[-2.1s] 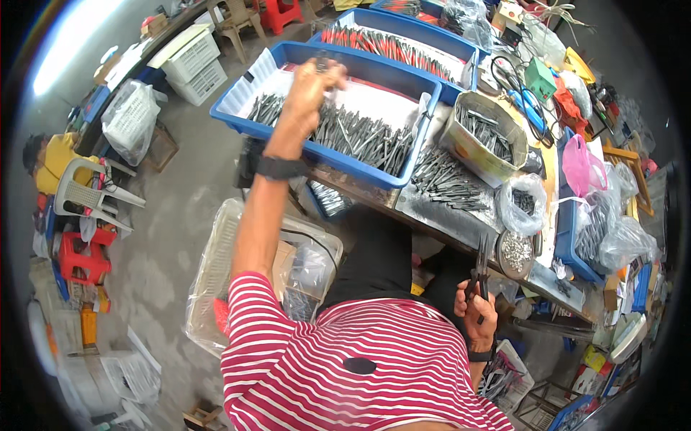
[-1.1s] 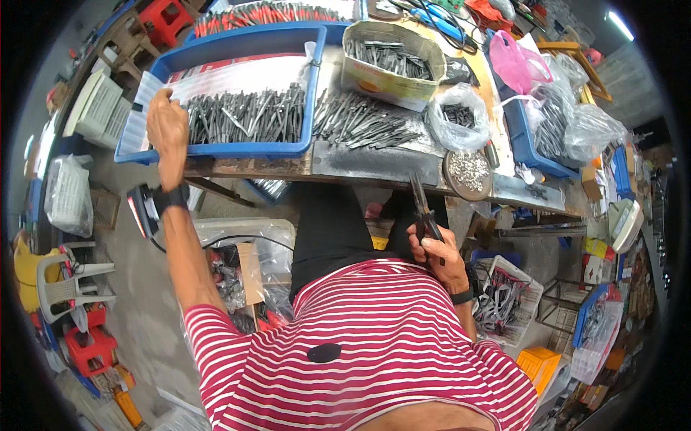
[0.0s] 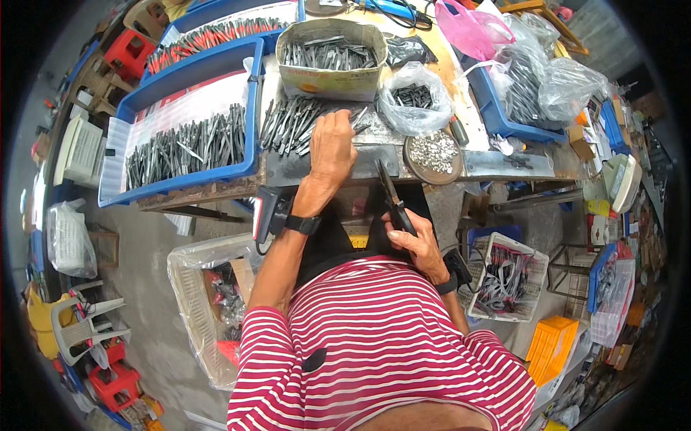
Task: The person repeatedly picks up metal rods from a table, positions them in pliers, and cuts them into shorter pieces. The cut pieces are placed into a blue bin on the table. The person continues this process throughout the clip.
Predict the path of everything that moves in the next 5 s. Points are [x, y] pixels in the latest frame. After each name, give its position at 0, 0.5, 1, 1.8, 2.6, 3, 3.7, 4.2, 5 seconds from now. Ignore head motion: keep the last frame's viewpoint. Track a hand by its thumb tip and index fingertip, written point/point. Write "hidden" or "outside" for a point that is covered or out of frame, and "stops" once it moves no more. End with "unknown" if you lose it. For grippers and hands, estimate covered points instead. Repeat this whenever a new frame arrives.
black needle-nose pliers: [395, 203] [396, 185] [388, 189] [390, 209] [398, 196] [399, 196] [392, 190] [392, 197] [402, 195]
dark metal rod: [360, 119] [353, 150] [355, 163] [370, 164] hidden hidden [339, 151] hidden hidden
dark metal rod: hidden hidden hidden hidden hidden hidden [361, 169] [365, 154] hidden
left hand: [347, 130]/[347, 116] [353, 144]/[354, 144] [346, 151]/[353, 149] [360, 168]/[360, 162] [348, 136]/[357, 121] [342, 131]/[353, 119] [354, 153]/[359, 150] [363, 159]/[362, 154] [336, 116]/[332, 112]
right hand: [391, 233]/[387, 219] [384, 215]/[402, 185] [388, 210]/[406, 181] [395, 245]/[382, 231] [396, 227]/[385, 217] [395, 226]/[387, 215] [388, 213]/[407, 186] [386, 232]/[388, 213] [402, 224]/[389, 215]

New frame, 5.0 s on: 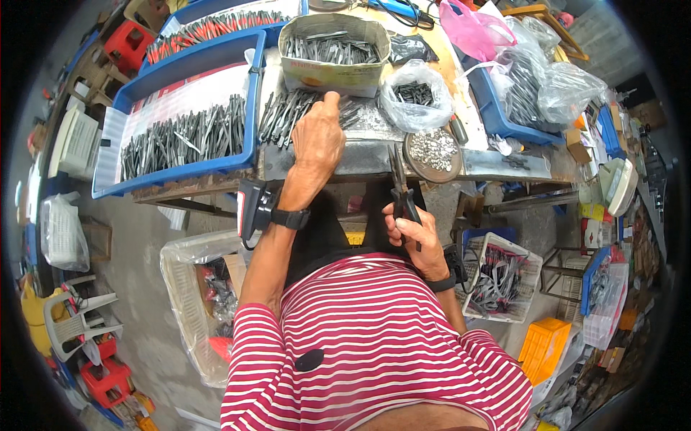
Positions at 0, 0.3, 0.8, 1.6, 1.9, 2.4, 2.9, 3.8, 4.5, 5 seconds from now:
dark metal rod: hidden hidden hidden [334, 147] [345, 153] hidden hidden hidden [319, 146] [322, 152]
dark metal rod: hidden hidden hidden [343, 145] [351, 156] hidden hidden hidden [325, 143] [326, 149]
dark metal rod: hidden hidden [362, 115] [365, 168] [372, 156] [384, 158] hidden hidden [330, 143] [331, 149]
dark metal rod: hidden hidden hidden hidden hidden hidden hidden [347, 107] [353, 166] [357, 167]
left hand: [337, 110]/[333, 106] [339, 129]/[341, 120] [359, 128]/[353, 121] [359, 152]/[361, 148] [371, 156]/[365, 153] [370, 162]/[376, 151] [339, 111]/[328, 108] [345, 118]/[343, 103] [350, 146]/[357, 142] [352, 152]/[354, 149]
right hand: [401, 220]/[388, 212] [400, 221]/[388, 212] [387, 220]/[398, 199] [391, 213]/[410, 187] [384, 229]/[391, 206] [405, 229]/[385, 222] [398, 225]/[385, 216] [384, 221]/[388, 204] [384, 212]/[404, 183] [385, 214]/[400, 187]

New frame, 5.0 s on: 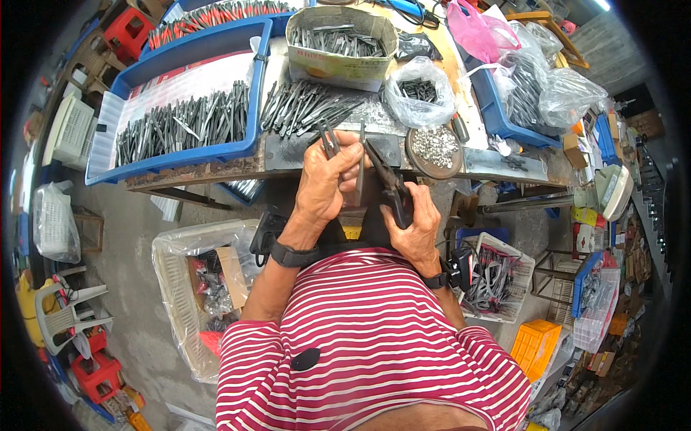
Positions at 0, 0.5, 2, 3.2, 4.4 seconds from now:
black needle-nose pliers: [392, 184] [396, 196] [389, 200] [392, 195] [388, 178]
dark metal rod: [361, 159] [376, 156] [136, 113] hidden hidden
dark metal rod: hidden hidden hidden [350, 107] [357, 150]
left hand: [357, 143]/[359, 141] [371, 163]/[375, 145] [135, 118]/[134, 110] [330, 122]/[332, 115] [350, 134]/[353, 134]
right hand: [385, 208]/[402, 181] [399, 227]/[388, 221] [395, 224]/[381, 214] [393, 226]/[382, 214] [380, 202]/[401, 173]

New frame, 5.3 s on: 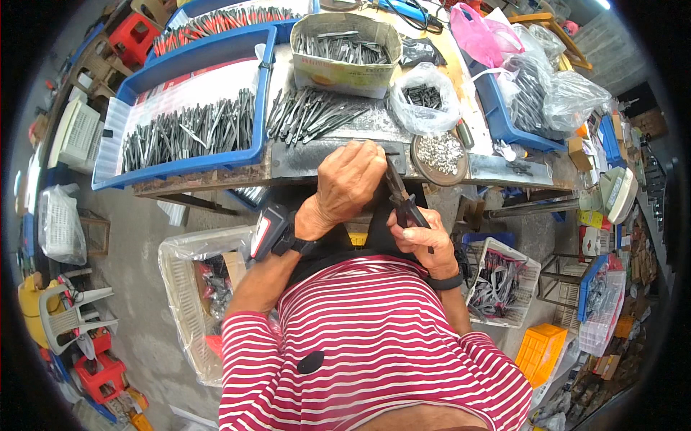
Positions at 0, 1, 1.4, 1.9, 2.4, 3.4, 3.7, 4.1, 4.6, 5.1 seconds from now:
black needle-nose pliers: [402, 198] [397, 191] [409, 182] [398, 187] [393, 193] [398, 191] [401, 191] [400, 188] [402, 180] [398, 185]
dark metal rod: [389, 154] hidden hidden [349, 139] [347, 147] hidden hidden hidden hidden [336, 140]
dark metal rod: hidden hidden [374, 118] [371, 165] [371, 154] hidden hidden hidden hidden [339, 141]
dark metal rod: hidden hidden hidden hidden hidden hidden hidden hidden [347, 99] [365, 155]
left hand: [374, 165]/[382, 150] [354, 117]/[359, 107] [373, 125]/[368, 117] [367, 146]/[370, 144] [368, 147]/[366, 148] [337, 107]/[337, 101] [340, 118]/[345, 108] [342, 120]/[344, 113] [354, 108]/[351, 100] [362, 148]/[361, 144]
right hand: [407, 233]/[392, 222] [399, 218]/[386, 212] [394, 212]/[401, 196] [393, 209]/[412, 183] [381, 223]/[391, 203] [400, 218]/[386, 212] [399, 218]/[387, 211] [397, 216]/[388, 208] [393, 211]/[394, 198] [386, 212]/[404, 184]

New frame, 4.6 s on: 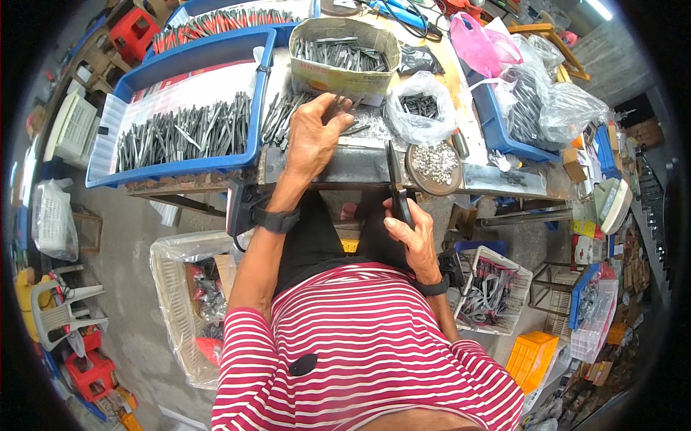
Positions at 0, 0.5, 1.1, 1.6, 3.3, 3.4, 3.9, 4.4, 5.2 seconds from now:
black needle-nose pliers: [396, 189] [392, 194] [387, 198] [393, 207] [403, 190] [403, 188] [393, 194] [391, 200] [394, 200]
dark metal rod: hidden [331, 147] [322, 153] hidden [336, 123] [336, 127] [334, 146] hidden hidden
dark metal rod: hidden [334, 148] [327, 152] hidden [339, 123] [340, 126] [340, 144] hidden hidden
dark metal rod: [343, 106] [360, 163] [357, 172] [380, 160] [352, 116] [352, 119] [352, 143] hidden hidden
dark metal rod: hidden hidden hidden hidden [362, 145] [363, 148] [363, 172] [368, 151] hidden
left hand: [351, 115]/[348, 107] [357, 156]/[356, 152] [352, 159]/[349, 155] [356, 180]/[374, 158] [364, 131]/[361, 130] [363, 133]/[362, 132] [362, 151]/[362, 149] [369, 159]/[365, 153] [333, 116]/[327, 112]
right hand: [386, 220]/[387, 206] [379, 221]/[398, 193] [380, 220]/[396, 193] [396, 239]/[382, 230] [386, 218]/[401, 195] [386, 218]/[402, 194] [388, 214]/[407, 189] [382, 234]/[385, 219] [392, 230]/[384, 218]

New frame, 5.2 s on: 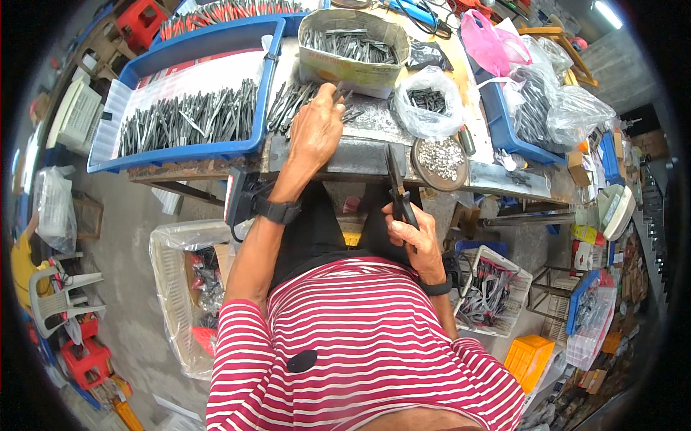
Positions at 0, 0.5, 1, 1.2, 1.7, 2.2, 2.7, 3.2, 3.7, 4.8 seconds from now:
black needle-nose pliers: [398, 194] [399, 195] [403, 190] [404, 187] [400, 181] [395, 184] [393, 189] [409, 208] [406, 195] [393, 199]
dark metal rod: hidden hidden hidden hidden [328, 127] [326, 141] [342, 140] hidden hidden hidden
dark metal rod: hidden hidden hidden hidden [332, 126] [333, 139] [347, 138] hidden hidden hidden
dark metal rod: hidden hidden hidden hidden [336, 125] [336, 139] [350, 138] hidden hidden hidden
dark metal rod: hidden hidden hidden hidden [344, 123] [342, 136] [356, 138] hidden hidden hidden
dark metal rod: hidden hidden hidden hidden [366, 153] [365, 163] [374, 150] [397, 175] [209, 143] [141, 111]
left hand: [340, 106]/[334, 102] [345, 117]/[343, 111] [345, 124]/[348, 116] [346, 119]/[353, 108] [363, 131]/[372, 127] [359, 143]/[366, 139] [373, 150]/[368, 145] [385, 175]/[386, 161] [204, 108]/[219, 99] [141, 120]/[135, 115]
right hand: [396, 223]/[388, 212] [394, 225]/[389, 214] [395, 220]/[391, 208] [392, 218]/[393, 202] [386, 209]/[407, 182] [390, 205]/[409, 182] [382, 222]/[389, 204] [409, 232]/[394, 223] [412, 219]/[394, 208] [396, 219]/[384, 213]

